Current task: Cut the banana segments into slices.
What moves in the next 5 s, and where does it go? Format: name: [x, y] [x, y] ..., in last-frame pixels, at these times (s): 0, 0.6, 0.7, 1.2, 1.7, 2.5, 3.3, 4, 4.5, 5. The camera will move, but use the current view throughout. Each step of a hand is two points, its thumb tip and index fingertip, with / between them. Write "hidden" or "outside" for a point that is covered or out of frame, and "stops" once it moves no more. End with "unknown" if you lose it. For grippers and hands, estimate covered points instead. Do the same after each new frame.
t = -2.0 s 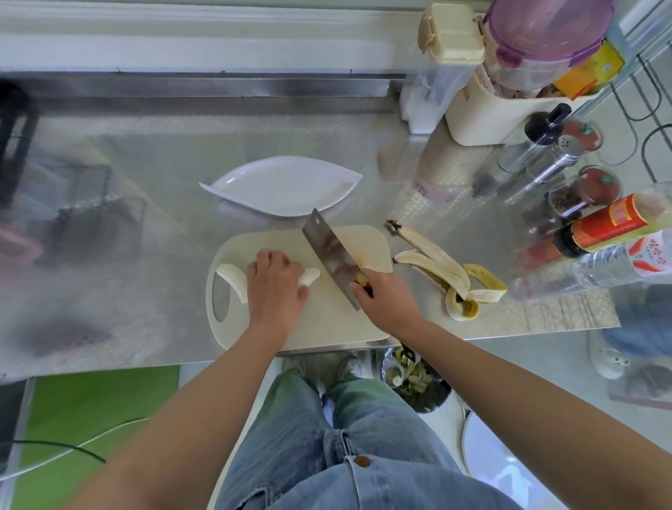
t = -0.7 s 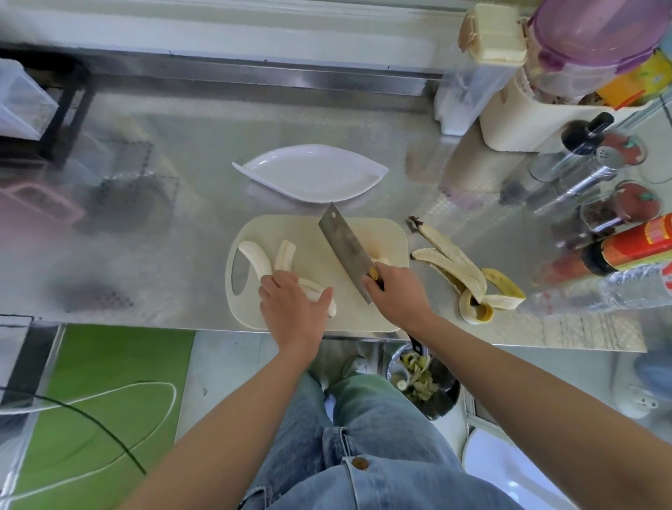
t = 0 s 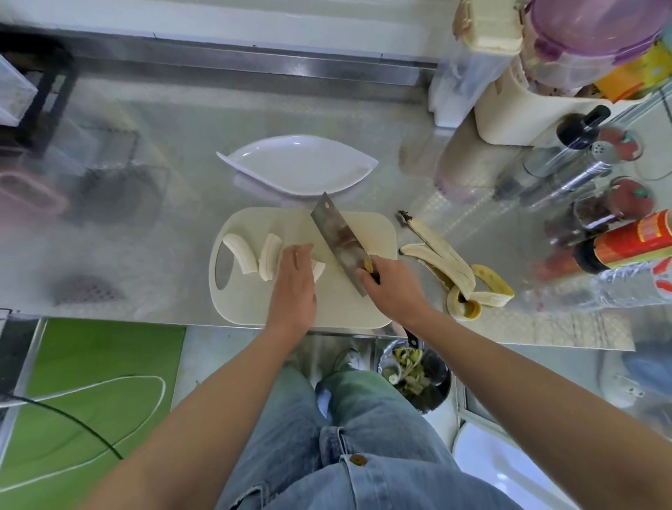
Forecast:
peeled banana segment: [314, 269] [317, 276] [320, 275] [318, 274] [319, 270] [316, 279] [312, 290] [336, 270] stops
left hand: [302, 291]/[308, 246] [303, 287]/[316, 271] [304, 286]/[318, 270] [305, 286]/[309, 270] [308, 282]/[313, 265] [302, 283]/[314, 268] [313, 304]/[310, 287] [332, 280]/[325, 270] [323, 283]/[324, 269] [322, 283]/[326, 273]
right hand: [359, 267]/[374, 284] [352, 279]/[363, 295] [358, 275]/[368, 290] [374, 274]/[393, 283] [377, 256]/[394, 261] [373, 258]/[394, 265] [368, 255]/[384, 262] [363, 267]/[378, 278] [363, 265]/[378, 279] [358, 266]/[371, 281]

